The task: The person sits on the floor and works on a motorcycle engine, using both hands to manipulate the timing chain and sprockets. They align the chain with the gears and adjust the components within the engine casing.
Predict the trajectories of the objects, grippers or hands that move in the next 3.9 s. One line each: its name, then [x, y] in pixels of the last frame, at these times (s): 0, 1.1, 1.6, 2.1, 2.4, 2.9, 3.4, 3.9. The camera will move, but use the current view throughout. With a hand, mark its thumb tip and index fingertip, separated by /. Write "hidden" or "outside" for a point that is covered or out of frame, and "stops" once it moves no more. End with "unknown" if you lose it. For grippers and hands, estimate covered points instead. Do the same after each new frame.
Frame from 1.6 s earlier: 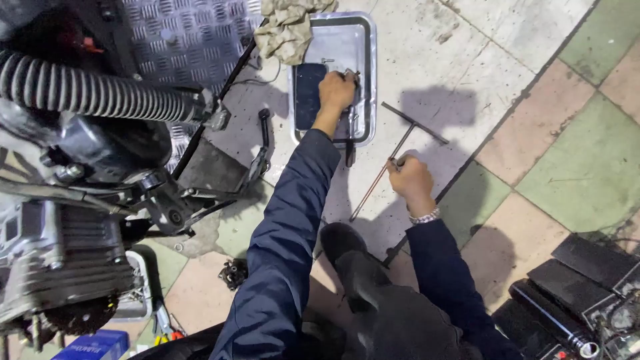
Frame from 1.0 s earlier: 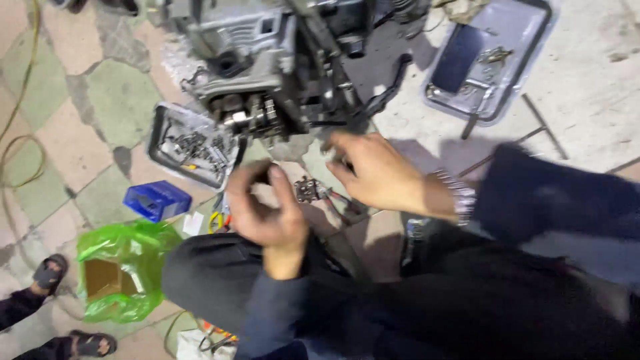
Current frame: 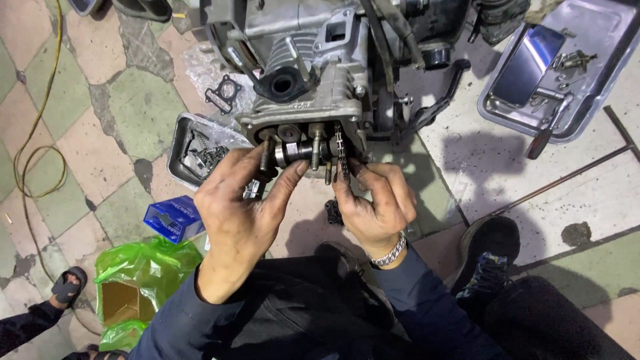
metal timing chain: [341, 151] [342, 150] [332, 157] [338, 140] [328, 138] [314, 143] [330, 156] [332, 154]
left hand: [302, 164]/[274, 143] [292, 157]/[280, 148] [292, 173]/[270, 148] [366, 146]/[343, 177] [354, 145]/[345, 163] [355, 145]/[343, 147] [360, 162]/[355, 164] [361, 157]/[359, 163]
right hand: [339, 169]/[353, 167] [345, 181]/[346, 176] [350, 167]/[343, 169] [346, 168]/[342, 150] [343, 164]/[317, 159] [341, 172]/[318, 169] [377, 152]/[375, 151] [377, 151]/[377, 153]

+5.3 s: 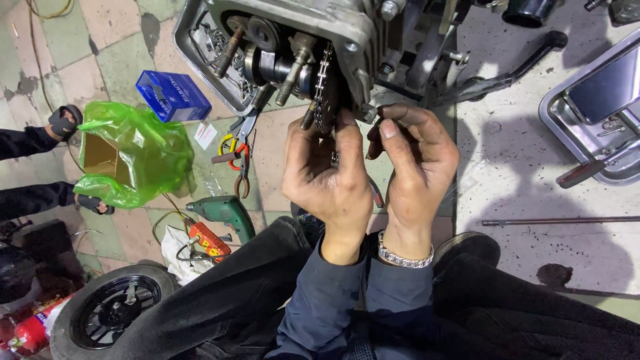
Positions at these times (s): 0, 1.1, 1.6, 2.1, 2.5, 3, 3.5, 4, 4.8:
camshaft with sprocket: [298, 78] [296, 80] [299, 73] [294, 69] [296, 72] [275, 77] [284, 62] [266, 65] [276, 76]
metal timing chain: [322, 83] [312, 91] [311, 91] [306, 87] [318, 87] [310, 90] [333, 85] [320, 93] [336, 102]
left hand: [345, 118]/[336, 117] [320, 156]/[297, 147] [328, 114]/[320, 116] [325, 112]/[317, 125] [209, 94]/[148, 22] [250, 84]/outside [264, 81]/outside [254, 108]/[237, 48] [261, 87]/[245, 61]
right hand: [383, 123]/[384, 115] [368, 148]/[370, 138] [331, 152]/[328, 133] [338, 165]/[341, 125] [316, 136]/[340, 117] [305, 115]/[325, 128] [332, 114]/[340, 141] [330, 114]/[342, 119] [319, 124]/[338, 127]

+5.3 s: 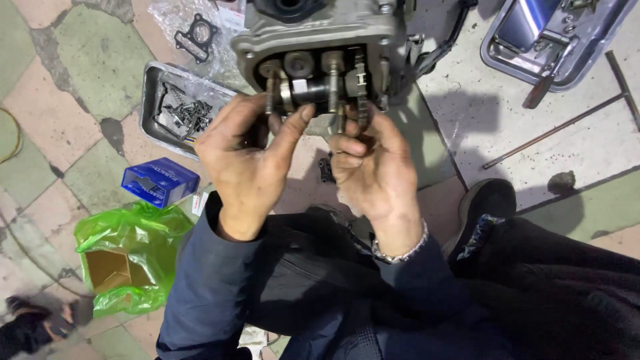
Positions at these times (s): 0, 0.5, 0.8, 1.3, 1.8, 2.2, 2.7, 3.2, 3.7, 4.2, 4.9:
camshaft with sprocket: [323, 91] [304, 102] [316, 93] [323, 91] [351, 85] [348, 86] [350, 84] [341, 84] [333, 88] [324, 90] [333, 90]
metal timing chain: [361, 87] [325, 102] [331, 88] [331, 96] [359, 88] [357, 88] [349, 83] [339, 88] [332, 90] [331, 94] [363, 82]
left hand: [309, 108]/[288, 102] [330, 137]/[310, 150] [383, 97]/[366, 115] [379, 94]/[368, 115] [385, 94]/[370, 124] [384, 93]/[369, 127] [378, 95]/[364, 131] [379, 95]/[363, 129] [376, 95]/[360, 116] [374, 109]/[361, 117] [295, 125]/[266, 84]
right hand: [370, 112]/[352, 111] [351, 130]/[342, 123] [357, 114]/[335, 103] [365, 112]/[350, 112] [372, 141]/[387, 118] [372, 142]/[390, 119] [387, 133]/[386, 121] [375, 106]/[372, 121] [365, 111]/[360, 123] [362, 119]/[353, 126] [362, 118]/[379, 110]

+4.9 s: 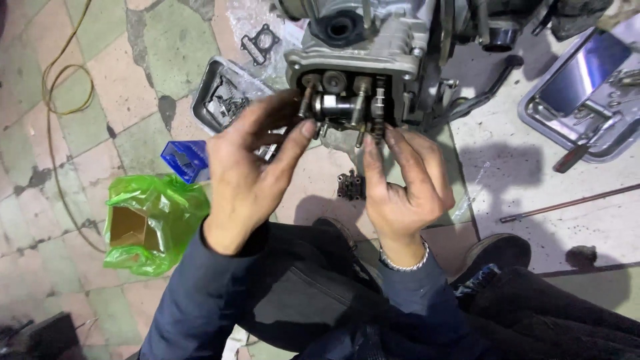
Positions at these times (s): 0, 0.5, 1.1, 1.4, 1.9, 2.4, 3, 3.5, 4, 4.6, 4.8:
camshaft with sprocket: [350, 107] [350, 112] [347, 116] [344, 111] [336, 115] [312, 118] [341, 113] [349, 109] [368, 110] [347, 113] [338, 113]
metal timing chain: [379, 107] [398, 114] [395, 120] [389, 115] [391, 109] [411, 109] [412, 113] [410, 114] [400, 104] [395, 108] [401, 115]
left hand: [311, 129]/[296, 90] [320, 118]/[292, 107] [308, 120]/[288, 118] [316, 120]/[286, 110] [298, 124]/[287, 113] [290, 117]/[281, 104] [315, 117]/[309, 105] [323, 122]/[329, 121] [324, 112]/[350, 89] [313, 102]/[324, 110] [310, 102]/[319, 112]
right hand: [372, 138]/[388, 133] [378, 138]/[390, 143] [350, 137]/[382, 151] [361, 136]/[382, 144] [373, 116]/[392, 119] [395, 129]/[401, 147] [394, 143]/[397, 162] [383, 142]/[399, 160] [390, 98]/[409, 144] [376, 130]/[391, 148] [376, 144]/[387, 160]

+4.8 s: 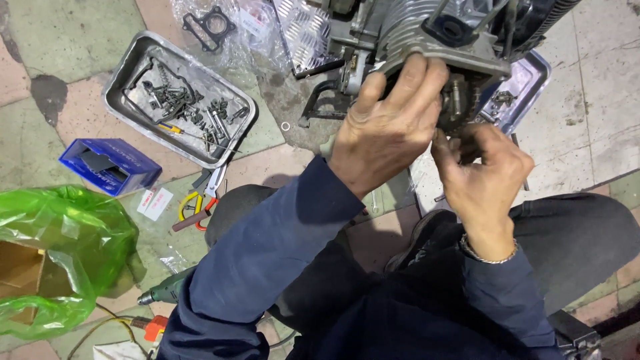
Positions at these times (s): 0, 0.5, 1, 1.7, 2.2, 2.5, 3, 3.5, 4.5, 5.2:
camshaft with sprocket: [447, 102] [448, 105] [448, 100] [392, 212] [379, 207] [387, 211] [382, 212] [424, 149] [441, 104] [433, 101]
metal timing chain: [474, 108] [471, 110] [474, 97] [444, 111] [469, 114] [463, 126] [458, 128] [469, 113] [482, 110] [487, 112]
left hand: [419, 90]/[414, 101] [413, 86]/[418, 110] [416, 101]/[418, 115] [392, 190]/[388, 200] [379, 186]/[371, 202] [392, 177]/[380, 200] [367, 213]/[360, 218] [393, 131]/[424, 128] [421, 101]/[435, 87] [421, 93]/[430, 84]
right hand: [442, 133]/[455, 146] [453, 132]/[467, 123] [459, 120]/[478, 107] [436, 137]/[450, 123] [467, 134]/[462, 135] [466, 143]/[463, 132] [462, 152]/[458, 143] [455, 165]/[472, 128] [462, 174]/[483, 122] [461, 169]/[497, 111]

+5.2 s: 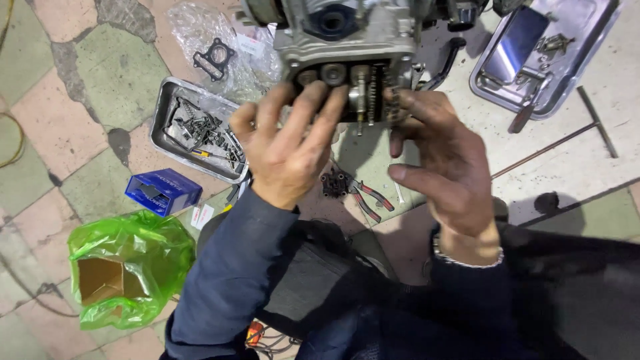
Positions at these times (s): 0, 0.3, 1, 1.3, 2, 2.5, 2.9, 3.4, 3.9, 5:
camshaft with sprocket: [354, 97] [358, 95] [357, 99] [364, 91] [372, 82] [372, 82] [372, 82] [372, 82] [372, 82] [374, 89]
metal timing chain: [393, 103] [397, 114] [372, 126] [375, 130] [378, 116] [373, 111] [376, 107] [379, 103] [352, 98] [359, 102]
left hand: [342, 91]/[334, 83] [346, 88]/[349, 81] [336, 96]/[338, 88] [344, 91]/[338, 89] [413, 108]/[396, 113] [411, 101]/[390, 102] [403, 78]/[393, 96] [395, 72]/[385, 75] [392, 93]/[382, 95] [392, 96]/[392, 90]
right hand: [389, 170]/[405, 100] [437, 161]/[431, 143] [384, 128]/[374, 136] [382, 143]/[378, 151] [369, 153]/[351, 151] [373, 149]/[344, 144] [366, 140]/[345, 139] [374, 115]/[364, 130] [363, 115]/[344, 126] [364, 126]/[348, 131]

